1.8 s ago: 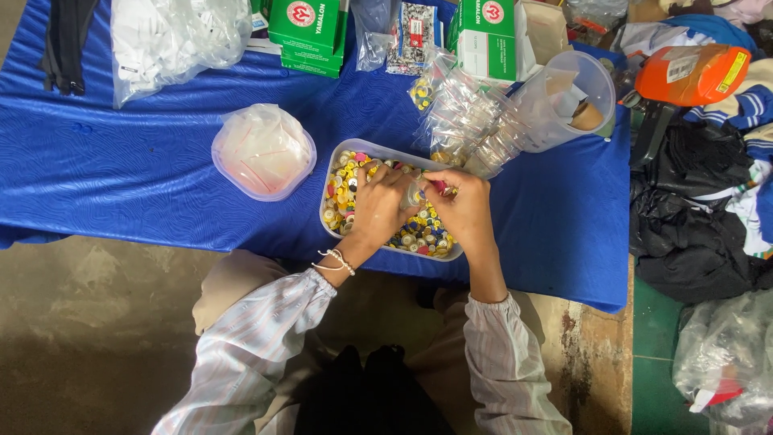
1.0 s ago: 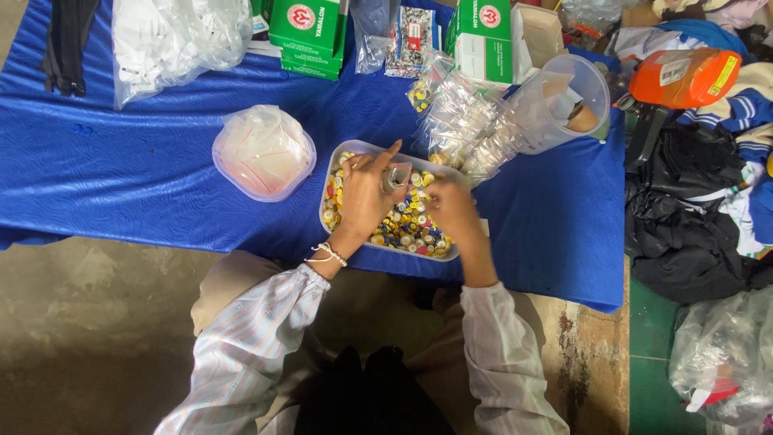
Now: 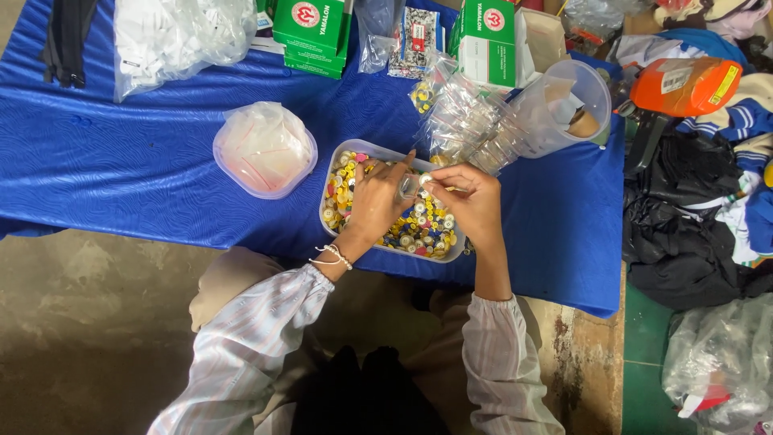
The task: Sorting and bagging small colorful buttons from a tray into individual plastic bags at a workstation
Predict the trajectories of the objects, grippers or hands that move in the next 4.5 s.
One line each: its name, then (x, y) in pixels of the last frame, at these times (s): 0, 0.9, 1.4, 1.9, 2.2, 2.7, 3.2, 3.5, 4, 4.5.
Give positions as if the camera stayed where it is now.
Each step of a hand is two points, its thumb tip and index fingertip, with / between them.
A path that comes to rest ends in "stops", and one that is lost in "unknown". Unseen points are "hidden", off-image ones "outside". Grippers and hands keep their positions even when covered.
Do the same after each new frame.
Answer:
small clear plastic bag: (408, 187) (422, 198) (446, 88) (422, 92) (418, 91) (433, 91) stops
small clear plastic bag: hidden hidden hidden (266, 136) (266, 136) (399, 128) (417, 214) (410, 171) (414, 192) (411, 189)
left hand: (412, 200)/(412, 155) (410, 214)/(411, 210) (276, 148)/(276, 139) (251, 159)/(244, 155) (242, 147)/(240, 147) (379, 156)/(382, 149) (419, 208)/(420, 214) (400, 187)/(399, 194) (422, 200)/(411, 198) (409, 218)/(417, 155)
right hand: (426, 187)/(430, 168) (435, 198)/(438, 169) (468, 105)/(461, 101) (433, 88)/(427, 82) (430, 72)/(434, 57) (398, 174)/(395, 171) (417, 201)/(426, 212) (423, 191)/(431, 185) (421, 187)/(419, 174) (418, 193)/(427, 178)

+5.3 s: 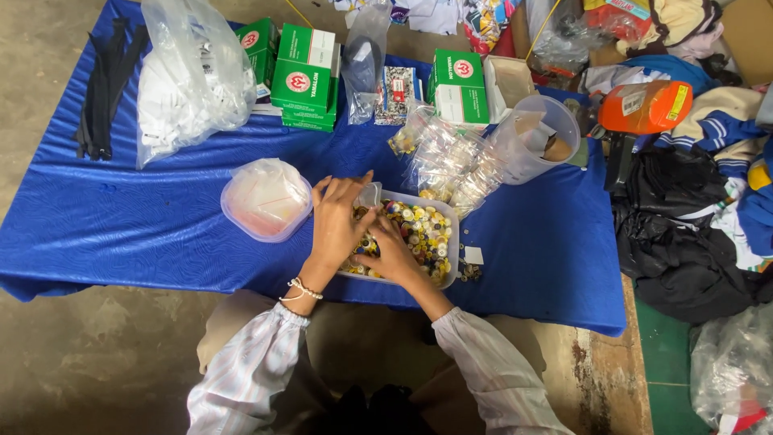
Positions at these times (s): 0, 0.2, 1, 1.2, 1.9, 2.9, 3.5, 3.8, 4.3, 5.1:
small clear plastic bag: (368, 197) (373, 200) (396, 222) (394, 222) (374, 206) (398, 228) (373, 207) (377, 212) (398, 223) (405, 220)
left hand: (374, 209)/(370, 176) (380, 212)/(374, 181) (401, 235)/(398, 194) (402, 234)/(395, 189) (391, 213)/(366, 172) (399, 236)/(401, 194) (391, 215)/(360, 165) (390, 223)/(370, 168) (401, 236)/(399, 189) (408, 236)/(405, 223)
right hand: (350, 254)/(359, 214) (372, 248)/(366, 228) (401, 215)/(406, 198) (402, 214)/(403, 204) (372, 259)/(390, 245) (399, 220)/(399, 204) (384, 250)/(387, 232) (394, 251)/(392, 240) (406, 222)/(410, 200) (415, 224)/(412, 221)

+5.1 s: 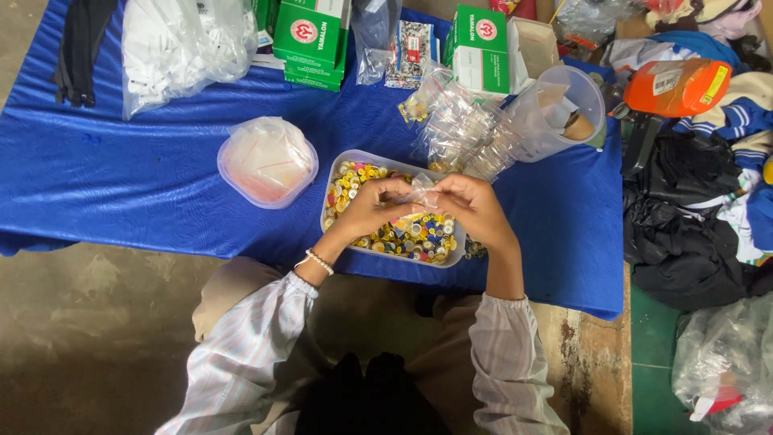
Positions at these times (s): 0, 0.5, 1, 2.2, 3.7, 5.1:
small clear plastic bag: (420, 193) (431, 187) (444, 148) (419, 110) stops
small clear plastic bag: hidden hidden hidden (273, 135) (424, 181) (414, 215)
left hand: (423, 211)/(420, 197) (424, 221)/(424, 194) (261, 116)/(261, 103) (263, 138)/(254, 133) (383, 174)/(386, 180) (408, 190)/(405, 196)
right hand: (431, 198)/(428, 195) (451, 181)/(445, 175) (462, 132)/(453, 121) (414, 141)/(409, 132) (444, 196)/(447, 207) (412, 210)/(409, 206)

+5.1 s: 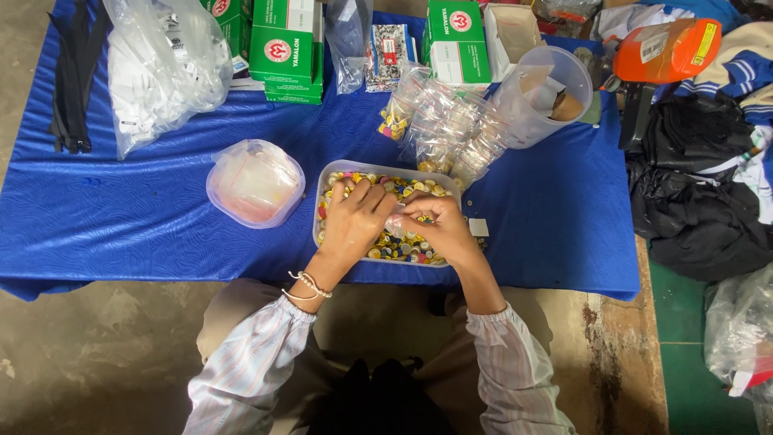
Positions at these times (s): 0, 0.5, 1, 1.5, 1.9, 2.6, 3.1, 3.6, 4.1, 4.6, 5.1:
small clear plastic bag: (397, 221) (397, 221) (358, 189) (385, 205) (394, 213) (377, 192) (383, 200) (397, 208) (376, 190) (369, 186) (398, 208)
left hand: (389, 197)/(387, 203) (410, 215)/(399, 208) (369, 200)/(359, 170) (387, 221)/(384, 193) (402, 220)/(393, 199) (396, 202)/(381, 170) (399, 212)/(389, 182) (409, 216)/(400, 189) (389, 195)/(377, 165) (384, 193)/(369, 155) (412, 217)/(405, 179)
right hand: (394, 217)/(391, 213) (395, 221)/(398, 207) (363, 242)/(374, 224) (408, 218)/(401, 203) (403, 207)/(401, 190) (390, 239)/(412, 250) (405, 209)/(406, 201) (416, 196)/(402, 188) (406, 222)/(407, 220) (383, 226)/(388, 213) (407, 200)/(406, 184)

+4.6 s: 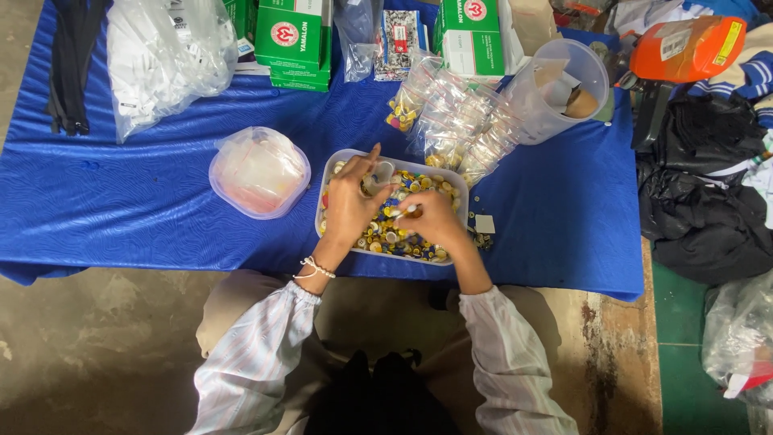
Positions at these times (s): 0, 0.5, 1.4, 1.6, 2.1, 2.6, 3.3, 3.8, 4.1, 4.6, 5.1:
small clear plastic bag: (378, 178) (407, 202) (392, 187) (399, 194) (412, 201) (411, 202) (407, 199) (392, 239) (403, 246) (449, 172) (410, 98)
left hand: (394, 186)/(380, 146) (421, 210)/(415, 171) (405, 197)/(394, 149) (410, 201)/(402, 157) (417, 214)/(420, 166) (414, 214)/(407, 155) (408, 209)/(411, 206) (393, 227)/(369, 205) (397, 236)/(363, 197) (383, 239)/(356, 184) (221, 151)/(211, 134)
right hand: (390, 219)/(395, 205) (418, 194)/(417, 178) (392, 230)/(391, 214) (418, 208)/(413, 189) (421, 196)/(423, 181) (402, 192)/(412, 185) (412, 191)/(403, 177) (405, 228)/(416, 206) (407, 225)/(415, 208) (469, 181)/(464, 178) (418, 91)/(411, 90)

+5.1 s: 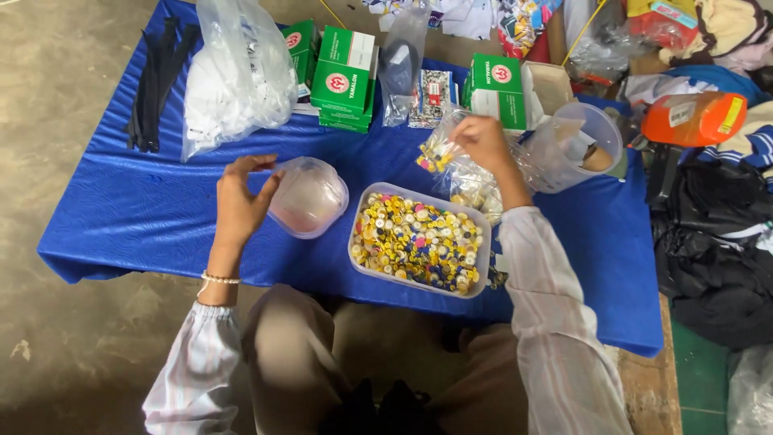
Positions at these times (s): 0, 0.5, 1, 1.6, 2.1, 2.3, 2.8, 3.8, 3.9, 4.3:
small clear plastic bag: hidden (302, 185) (404, 190) (468, 215) (414, 206) (445, 225) (441, 234) (408, 212) (412, 219) (430, 235)
left hand: (282, 173)/(276, 159) (272, 177)/(268, 176) (373, 180)/(380, 174) (449, 231)/(454, 230) (447, 225)/(431, 230) (456, 238)/(447, 231) (440, 252)/(449, 210) (413, 229)/(413, 192) (416, 236)/(416, 202) (438, 245)/(436, 217)
right hand: (452, 138)/(446, 136) (447, 145)/(449, 132) (440, 217)/(435, 199) (442, 222)/(443, 224) (447, 218)/(439, 211) (449, 226)/(446, 214) (439, 233)/(447, 223) (409, 257)/(412, 249) (427, 247)/(429, 241) (440, 226)/(443, 214)

